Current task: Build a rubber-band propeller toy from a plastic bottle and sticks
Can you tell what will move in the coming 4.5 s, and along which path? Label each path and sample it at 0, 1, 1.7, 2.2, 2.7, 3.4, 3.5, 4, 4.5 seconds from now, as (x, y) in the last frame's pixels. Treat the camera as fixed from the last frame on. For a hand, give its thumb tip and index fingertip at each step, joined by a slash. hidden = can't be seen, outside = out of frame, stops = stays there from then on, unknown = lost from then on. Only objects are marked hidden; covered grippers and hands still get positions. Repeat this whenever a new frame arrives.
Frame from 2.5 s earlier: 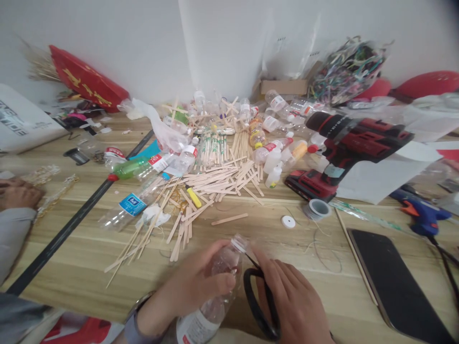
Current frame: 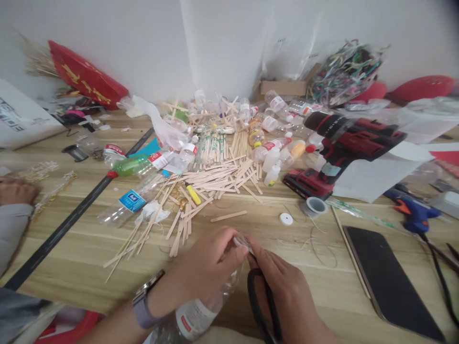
clear plastic bottle with red and white label: (198, 313) (186, 317) (191, 314) (193, 315) (191, 315) (189, 318) (188, 318) (193, 315) (192, 321)
black-handled scissors: (264, 291) (273, 286) (265, 302) (262, 302) (274, 304) (264, 307) (264, 307) (262, 307) (271, 313)
thin white plastic bottle-neck ring: (241, 245) (240, 261) (237, 247) (241, 248) (242, 251) (239, 253) (239, 253) (239, 253) (236, 250)
left hand: (245, 246)/(237, 255) (241, 253)/(228, 269) (241, 246)/(234, 262) (243, 248)/(240, 262) (244, 253)/(246, 261) (240, 248)/(247, 262) (241, 249)/(248, 264) (249, 264)/(244, 260) (244, 258)/(246, 266)
right hand: (264, 265)/(248, 226) (262, 258)/(246, 229) (251, 269)/(246, 232) (261, 271)/(245, 232) (259, 268)/(249, 239) (257, 271)/(239, 244) (259, 273)/(239, 246) (261, 273)/(238, 246) (262, 273)/(247, 245)

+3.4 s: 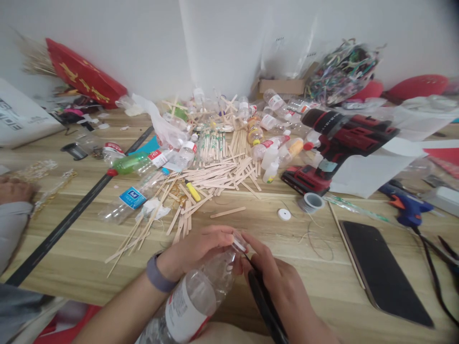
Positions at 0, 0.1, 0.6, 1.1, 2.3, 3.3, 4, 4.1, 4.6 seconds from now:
clear plastic bottle with red and white label: (191, 305) (190, 305) (195, 304) (193, 309) (189, 295) (193, 298) (194, 295) stops
black-handled scissors: (263, 294) (263, 294) (261, 294) (269, 300) (273, 290) (256, 280) (259, 283) (258, 283) (251, 281)
thin white plastic bottle-neck ring: (239, 245) (239, 245) (238, 245) (235, 242) (227, 236) (232, 238) (235, 239) stops
left hand: (240, 239)/(246, 253) (240, 240)/(247, 255) (248, 255)/(243, 253) (243, 250)/(245, 258) (227, 226)/(234, 239) (243, 244)/(238, 248) (238, 232)/(242, 245) (238, 232)/(242, 244) (238, 230)/(238, 243)
right hand: (256, 262)/(239, 237) (258, 263)/(239, 238) (260, 264)/(237, 238) (260, 264)/(247, 238) (253, 257)/(243, 246) (252, 254)/(236, 238) (254, 254)/(242, 221) (253, 254)/(242, 220) (254, 254)/(239, 223)

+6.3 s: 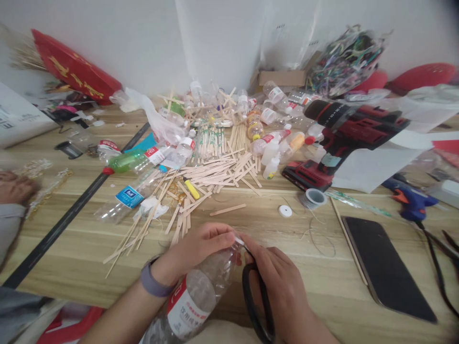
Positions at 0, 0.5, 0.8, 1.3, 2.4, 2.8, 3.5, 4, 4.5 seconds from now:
clear plastic bottle with red and white label: (191, 303) (191, 306) (191, 305) (191, 302) (184, 307) (181, 309) (185, 294) (200, 238) (215, 189)
black-handled scissors: (260, 290) (262, 289) (263, 288) (262, 290) (269, 289) (296, 264) (274, 226) (287, 227) (278, 252)
thin white plastic bottle-neck ring: (239, 241) (236, 239) (235, 237) (237, 241) (237, 247) (265, 257) (247, 217) stops
left hand: (241, 236)/(240, 247) (244, 241)/(243, 254) stops
right hand: (256, 258)/(236, 234) (256, 257)/(235, 235) (256, 255)/(237, 229) (256, 257)/(239, 227) (256, 259)/(233, 247) (264, 251)/(250, 249) (270, 226)/(262, 211) (266, 224)/(274, 239) (256, 241)/(263, 242)

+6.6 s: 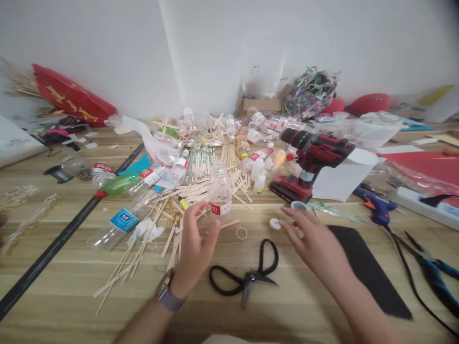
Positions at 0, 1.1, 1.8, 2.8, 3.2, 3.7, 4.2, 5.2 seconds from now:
black-handled scissors: (249, 277) (250, 284) (258, 254) (259, 260) (260, 256) (260, 258) (264, 260) (260, 259)
white bottle cap with a hole: (275, 224) (207, 241) (229, 253) (237, 257) (237, 257) (237, 254) (241, 262) (237, 258)
left hand: (216, 219)/(208, 203) (205, 234)/(211, 229) (228, 239)/(235, 245) (240, 254)/(241, 251) (239, 260)/(241, 250) (235, 251)/(239, 245) (243, 269)/(242, 253) (241, 260)/(239, 256)
right hand: (276, 224)/(276, 213) (255, 292)/(248, 286) (252, 252)/(250, 252) (251, 258)/(246, 259) (254, 257)/(246, 259) (252, 257)/(248, 261) (250, 259)/(250, 266) (251, 258)/(250, 266)

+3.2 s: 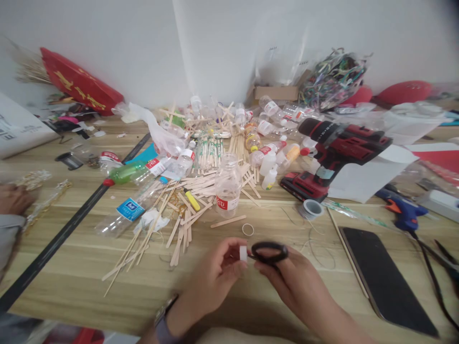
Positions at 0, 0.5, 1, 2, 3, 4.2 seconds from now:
black-handled scissors: (270, 258) (270, 260) (275, 262) (269, 260) (279, 262) (273, 262)
white bottle cap with a hole: (243, 253) (243, 251) (246, 259) (243, 255) (236, 245) (246, 261)
left hand: (247, 259)/(248, 248) (242, 250)/(246, 243) (250, 268)/(250, 251) (249, 259)/(246, 254) (235, 247)/(239, 241) (248, 267)/(252, 257)
right hand: (263, 257)/(254, 259) (261, 257)/(257, 261) (258, 259)/(257, 266) (259, 258)/(257, 266) (260, 251)/(263, 259) (249, 258)/(256, 261)

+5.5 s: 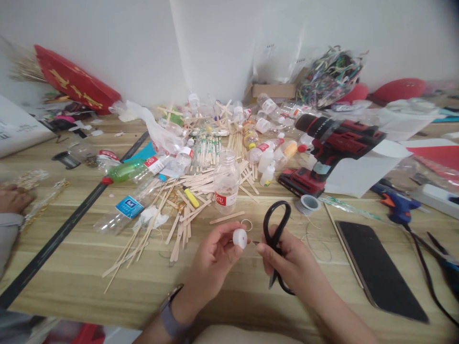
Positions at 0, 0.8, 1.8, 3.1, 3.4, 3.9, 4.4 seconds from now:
black-handled scissors: (275, 249) (270, 247) (272, 249) (277, 261) (279, 260) (276, 253) (278, 255)
white bottle cap with a hole: (240, 238) (245, 248) (243, 245) (253, 255) (245, 247) (247, 250) (235, 238)
left hand: (242, 245)/(241, 227) (248, 257)/(248, 239) (249, 255)/(246, 241) (254, 258)/(258, 246) (248, 255)/(252, 240) (251, 254)/(252, 241) (240, 232)/(243, 234)
right hand: (252, 240)/(264, 250) (249, 246)/(259, 249) (252, 245)/(253, 247) (252, 248)/(261, 257) (258, 242)/(264, 256) (257, 246)/(259, 250) (262, 239)/(262, 236)

